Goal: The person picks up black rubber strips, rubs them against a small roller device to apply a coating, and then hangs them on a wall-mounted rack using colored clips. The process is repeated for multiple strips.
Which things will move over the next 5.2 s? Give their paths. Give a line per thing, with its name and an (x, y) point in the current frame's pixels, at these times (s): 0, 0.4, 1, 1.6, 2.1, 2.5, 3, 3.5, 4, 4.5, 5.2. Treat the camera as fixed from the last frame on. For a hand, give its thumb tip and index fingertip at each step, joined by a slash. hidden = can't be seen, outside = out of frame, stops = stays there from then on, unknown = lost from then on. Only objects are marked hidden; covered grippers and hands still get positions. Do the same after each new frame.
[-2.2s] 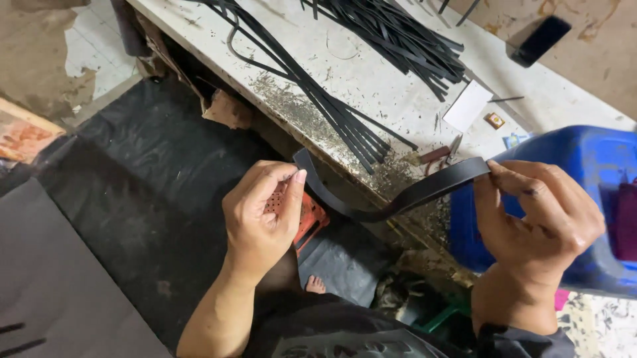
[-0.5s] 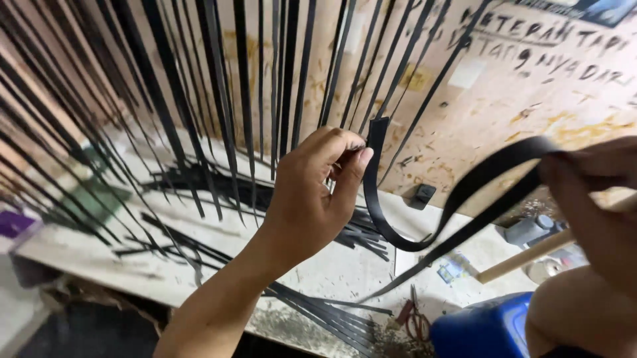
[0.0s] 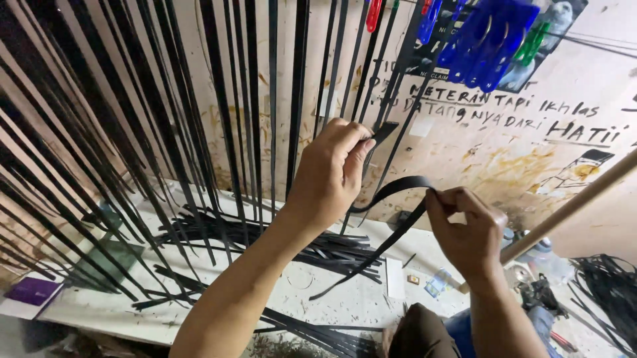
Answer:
black rubber strip: (413, 183) (397, 203) (400, 179) (415, 138) (452, 93) (452, 79) (445, 72) (446, 69) (445, 72) (435, 73) (451, 76)
left hand: (368, 142)/(369, 142) (390, 105)/(393, 105) (422, 98)/(434, 79) (442, 64)/(439, 61) outside outside outside outside outside outside (457, 49)/(459, 41)
right hand: (431, 194)/(434, 204) (396, 224)/(403, 236) (416, 195)/(421, 198) outside outside outside outside outside outside outside (509, 14)/outside

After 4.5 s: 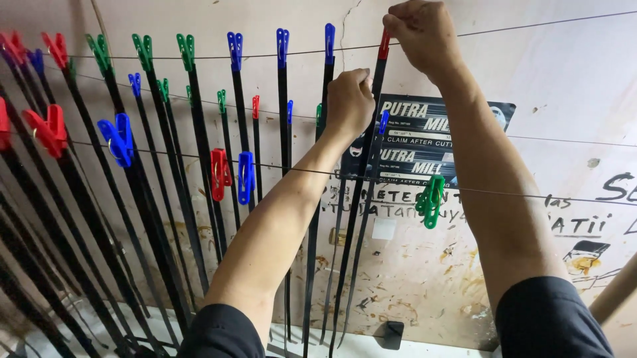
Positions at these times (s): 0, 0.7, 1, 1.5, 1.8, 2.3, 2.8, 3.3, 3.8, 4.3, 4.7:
black rubber strip: (356, 204) (362, 221) (369, 250) (369, 250) (369, 250) (369, 250) hidden hidden hidden hidden hidden
red plastic clip: (384, 45) (391, 57) hidden hidden hidden hidden hidden hidden hidden hidden hidden
left hand: (365, 78)/(373, 89) (361, 189)/(364, 178) (356, 298)/(361, 279) outside outside outside outside outside outside outside outside
right hand: (386, 18)/(395, 36) (407, 154)/(411, 137) (394, 270)/(395, 252) outside outside outside outside outside outside outside outside

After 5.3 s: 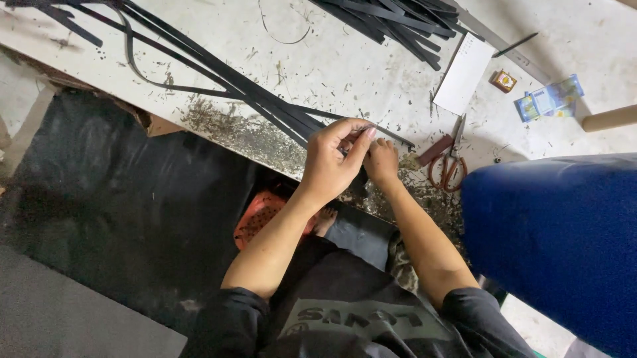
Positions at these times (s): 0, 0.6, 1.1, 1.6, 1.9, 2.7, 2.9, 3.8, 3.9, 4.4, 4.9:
black rubber strip: (284, 112) (359, 143) (498, 223) (574, 254) (557, 256) (592, 283) (620, 315) outside outside outside outside
left hand: (374, 130)/(376, 130) (448, 171)/(463, 160) (495, 231)/(503, 227) (581, 266)/(592, 261) (599, 292)/(622, 277) (551, 258)/(593, 253) (593, 272)/(604, 277) outside outside outside outside
right hand: (365, 150)/(369, 153) (443, 181)/(454, 182) (499, 221)/(499, 223) (486, 247)/(503, 230) (521, 259)/(517, 261) (603, 333)/(614, 323) outside outside outside outside outside

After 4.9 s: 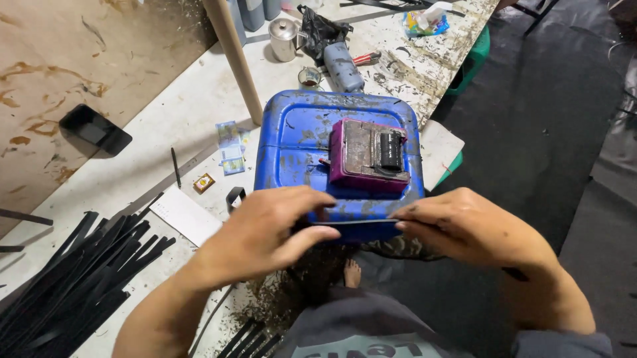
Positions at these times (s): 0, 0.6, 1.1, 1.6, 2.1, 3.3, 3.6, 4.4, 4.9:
black rubber strip: (358, 222) (376, 160) (364, 151) (364, 151) (392, 155) (405, 158) stops
left hand: (335, 234)/(335, 205) (345, 162)/(346, 154) (336, 151)/(336, 145) (335, 150)/(337, 146) (368, 151)/(360, 153) (383, 154)/(374, 161) (379, 157)/(377, 162) (378, 156)/(373, 159) (380, 155)/(373, 158)
right hand: (402, 234)/(393, 225) (416, 162)/(403, 156) (394, 154)/(392, 153) (394, 154)/(395, 151) (419, 164)/(426, 160) (431, 163)/(429, 161) (414, 158)/(415, 160) (428, 158)/(428, 158) (425, 162)/(432, 162)

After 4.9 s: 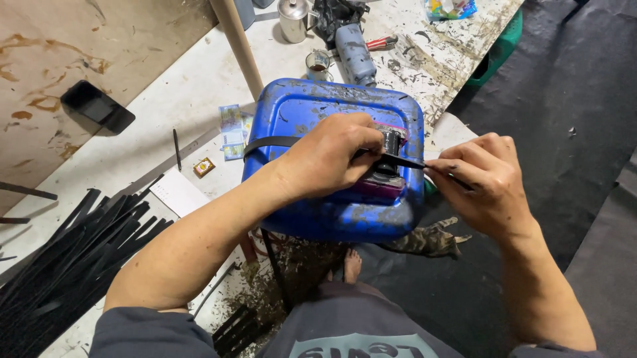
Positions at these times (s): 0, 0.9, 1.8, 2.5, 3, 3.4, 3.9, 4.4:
black rubber strip: (400, 161) (368, 138) (402, 148) (396, 145) (393, 146) (397, 147) stops
left hand: (376, 157)/(368, 160) (345, 138)/(344, 137) (372, 145)/(376, 145) (375, 145)/(374, 146) (372, 144)/(376, 148) (369, 143)/(374, 147) stops
right hand: (426, 167)/(433, 168) (390, 141)/(403, 142) (428, 151)/(432, 155) (412, 152)/(412, 146) (408, 149)/(412, 150) (420, 153)/(423, 153) (427, 153)/(430, 156) (423, 161)/(427, 156)

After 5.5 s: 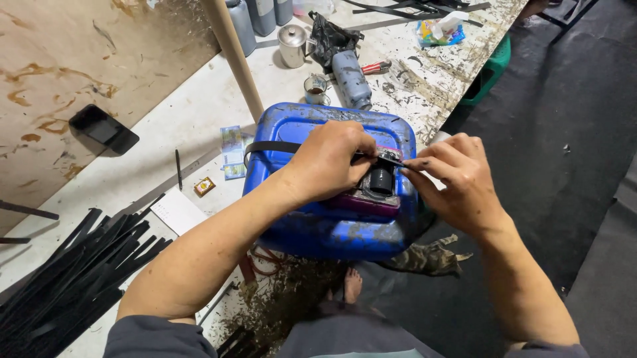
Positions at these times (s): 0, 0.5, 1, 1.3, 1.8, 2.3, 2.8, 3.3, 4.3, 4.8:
black rubber strip: (389, 160) (388, 161) (387, 165) (391, 170) (390, 173) (391, 176) (391, 180) (391, 181) stops
left hand: (366, 159)/(376, 159) (364, 160)/(371, 161) (364, 164)/(371, 164) (360, 167)/(368, 165) (362, 170)/(369, 167) (365, 172)/(370, 168) (363, 174)/(369, 171) (364, 175)/(367, 173) (361, 176)/(369, 173) (362, 178)/(365, 178)
right hand: (406, 165)/(410, 170) (405, 166)/(409, 168) (406, 169)/(411, 170) (429, 182)/(439, 184) (427, 187)/(439, 190) (428, 189)/(438, 190) (434, 193)/(440, 194) (433, 195)/(442, 193) (430, 194)/(438, 200) (427, 193)/(438, 194)

